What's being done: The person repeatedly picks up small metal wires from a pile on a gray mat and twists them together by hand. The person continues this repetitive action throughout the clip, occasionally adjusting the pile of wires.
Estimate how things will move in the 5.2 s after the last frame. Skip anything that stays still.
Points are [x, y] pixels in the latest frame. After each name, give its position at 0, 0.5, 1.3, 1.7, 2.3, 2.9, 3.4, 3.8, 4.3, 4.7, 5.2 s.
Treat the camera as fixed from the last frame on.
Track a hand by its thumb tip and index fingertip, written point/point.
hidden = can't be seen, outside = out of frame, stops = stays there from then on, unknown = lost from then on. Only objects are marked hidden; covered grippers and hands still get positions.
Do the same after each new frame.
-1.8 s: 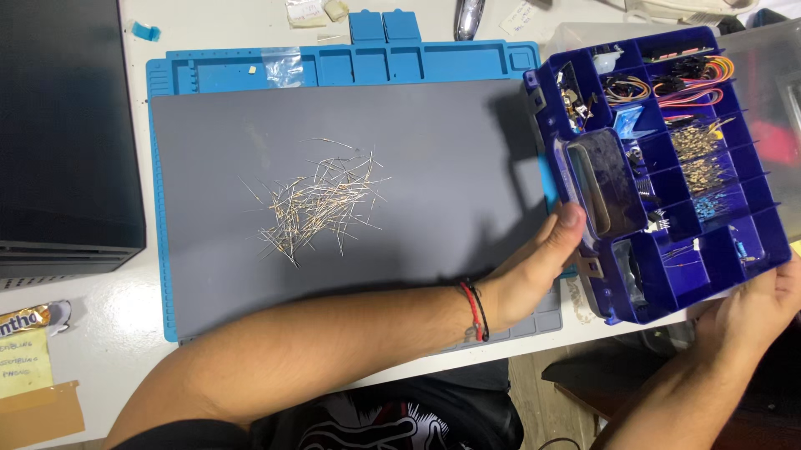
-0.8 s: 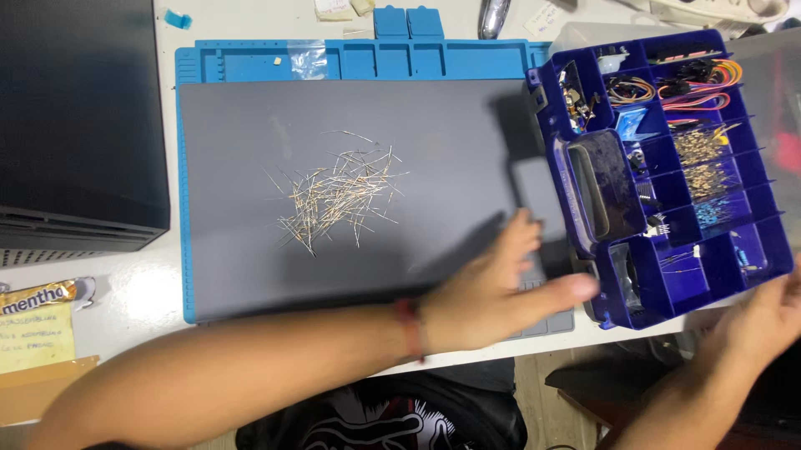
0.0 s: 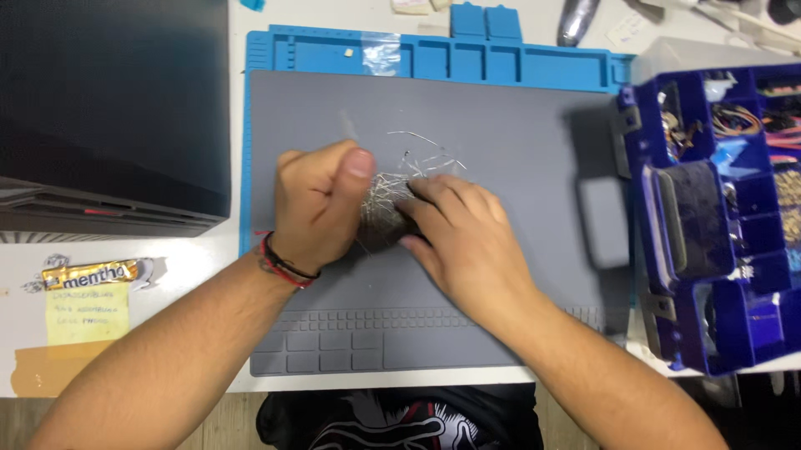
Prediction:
pile of thin metal wires: [388, 200] [417, 194] stops
thin wire resistor: hidden [448, 196] [438, 195] [443, 205] [446, 212] [447, 211] [445, 214] [448, 222] [686, 213] outside hidden
left hand: [361, 156]/[331, 200] [435, 206]/[418, 161] [425, 188]/[434, 187] [435, 205]/[441, 199] [433, 210]/[439, 214] [429, 205]/[433, 210] [433, 212]/[439, 214] [414, 229]/[445, 231] [420, 224]/[406, 227] [421, 210]/[411, 220] [412, 199]/[421, 209]
right hand: [403, 240]/[402, 204] [453, 191]/[461, 171] [436, 208]/[449, 187] [454, 203]/[460, 206] [461, 210]/[456, 211] [470, 204]/[470, 207] [450, 223]/[458, 209] [453, 235]/[457, 221] [746, 430]/[788, 422] outside [683, 317]/[697, 289]

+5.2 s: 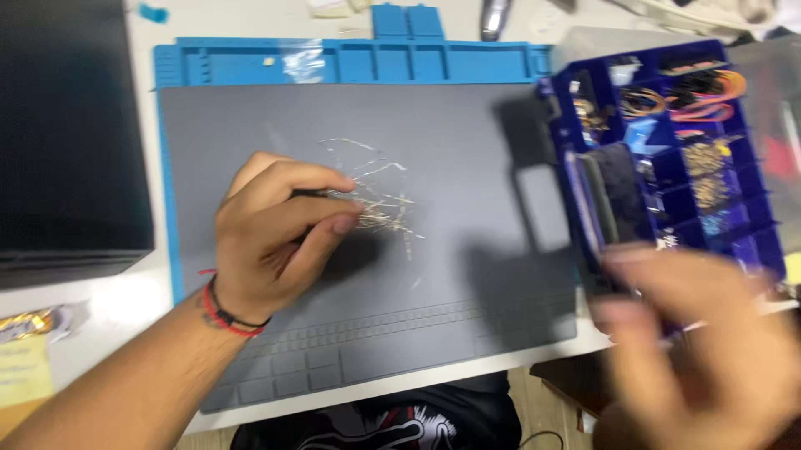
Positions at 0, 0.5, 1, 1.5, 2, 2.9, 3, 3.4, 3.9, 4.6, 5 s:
thin wire resistor: hidden [399, 178] [400, 178] [402, 199] [414, 179] hidden hidden hidden hidden hidden hidden
left hand: [345, 208]/[357, 217] [360, 200]/[308, 247] [369, 209]/[321, 245] [372, 239]/[365, 235] [370, 230]/[361, 230] [385, 237]/[378, 233] [382, 236]/[361, 244] [363, 229]/[358, 242] [376, 236]/[364, 238] [369, 212]/[385, 223] [380, 216]/[377, 224]
right hand: [613, 292]/[622, 265] [406, 203]/[406, 197] [415, 197]/[410, 196] [412, 203]/[415, 199] [438, 191]/[429, 169] [794, 199]/[787, 161] [708, 252]/[702, 228] [402, 231]/[406, 219] [405, 223]/[402, 224] [411, 224]/[414, 226] [414, 221]/[417, 223]

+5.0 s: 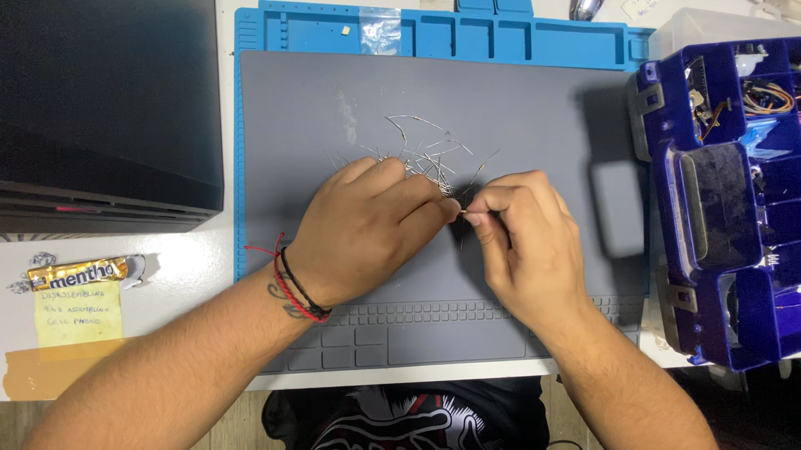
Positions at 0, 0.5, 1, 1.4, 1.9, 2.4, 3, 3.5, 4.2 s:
thin wire resistor: [462, 211] [464, 206] [467, 209] [663, 193] outside hidden hidden hidden hidden
left hand: [444, 200]/[439, 209] [430, 190]/[440, 204] [430, 193]/[449, 201] [428, 186]/[431, 189] [431, 184]/[432, 192] [434, 215]/[453, 213] [432, 209]/[412, 218] [450, 240]/[444, 217] [459, 226]/[450, 239]
right hand: [478, 209]/[480, 211] [482, 208]/[484, 208] [485, 207]/[485, 212] [515, 280]/[508, 278] outside outside [472, 227]/[466, 215] [473, 226]/[478, 225] [481, 239]/[483, 236]

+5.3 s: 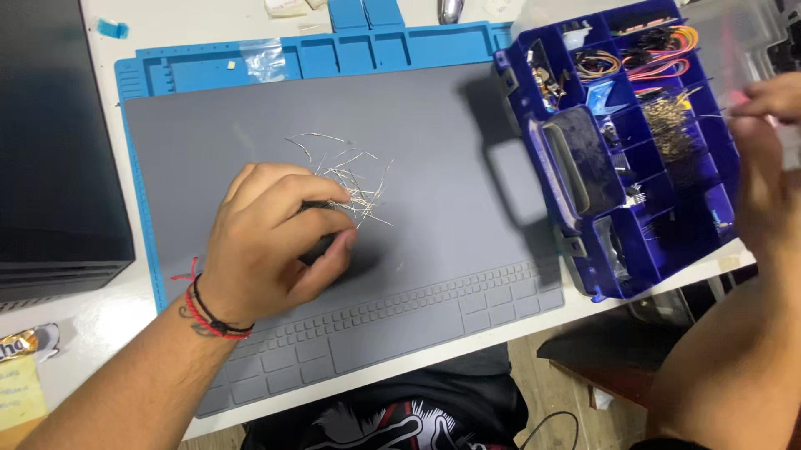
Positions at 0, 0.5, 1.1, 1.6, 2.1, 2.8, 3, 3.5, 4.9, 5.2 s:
thin wire resistor: hidden hidden hidden hidden [362, 209] [356, 197] [384, 181] [364, 206] [361, 204] [363, 196]
left hand: [347, 225]/[345, 232] [308, 216]/[337, 195] [304, 223]/[339, 177] [330, 214]/[354, 189] [343, 203]/[346, 210] [333, 199]/[334, 202] [320, 190]/[323, 192] [351, 206]/[347, 200] [330, 200]/[337, 202] [320, 195]/[327, 197]
right hand: [749, 117]/[738, 117] [668, 244]/[671, 229] [388, 197]/[384, 187] [390, 197]/[395, 201] [379, 205]/[378, 204] [380, 193]/[384, 192] [403, 177]/[406, 178] [381, 195]/[384, 197] [386, 191]/[388, 198] [403, 181]/[405, 188]

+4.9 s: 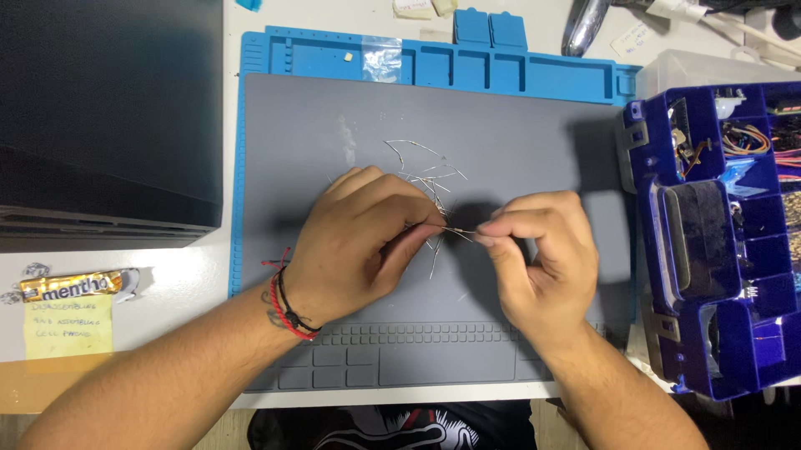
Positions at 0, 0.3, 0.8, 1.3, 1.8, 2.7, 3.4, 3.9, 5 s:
left hand: [432, 222]/[438, 225] [424, 214]/[431, 218] [435, 226]/[438, 222] [445, 242]/[446, 237] [440, 242]/[439, 238] [442, 243]/[440, 243] [450, 250]/[453, 249] [443, 232]/[448, 228] [432, 248]/[442, 237]
right hand: [486, 223]/[485, 231] [508, 218]/[507, 225] [463, 244]/[479, 227] [477, 241]/[470, 245] [471, 256]/[501, 220] [476, 235]/[480, 237] [459, 242]/[459, 239] [471, 232]/[465, 231] [600, 349]/[579, 346]

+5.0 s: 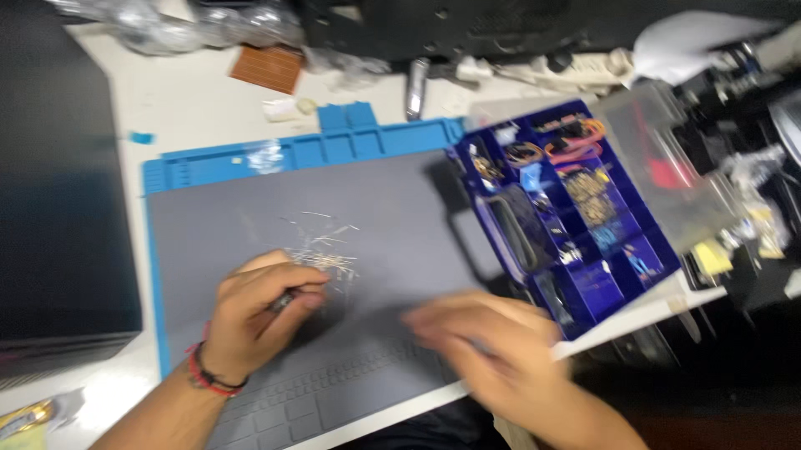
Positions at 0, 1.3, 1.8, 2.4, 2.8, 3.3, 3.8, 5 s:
thin wire resistor: hidden hidden [325, 272] [326, 258] [320, 257] [327, 260] [329, 251] [328, 262]
left hand: [316, 291]/[324, 280] [201, 245]/[253, 261] [217, 237]/[260, 259] [316, 263]/[319, 264] [307, 260]/[310, 253] [316, 265]/[318, 261] [313, 259]/[316, 253] [317, 264]/[313, 266]
right hand: [438, 324]/[426, 328] [309, 298]/[304, 264] [330, 266]/[332, 260] [335, 258]/[334, 246] [330, 259]/[332, 244] [335, 260]/[339, 235] [330, 261]/[337, 237] [336, 255]/[341, 257]

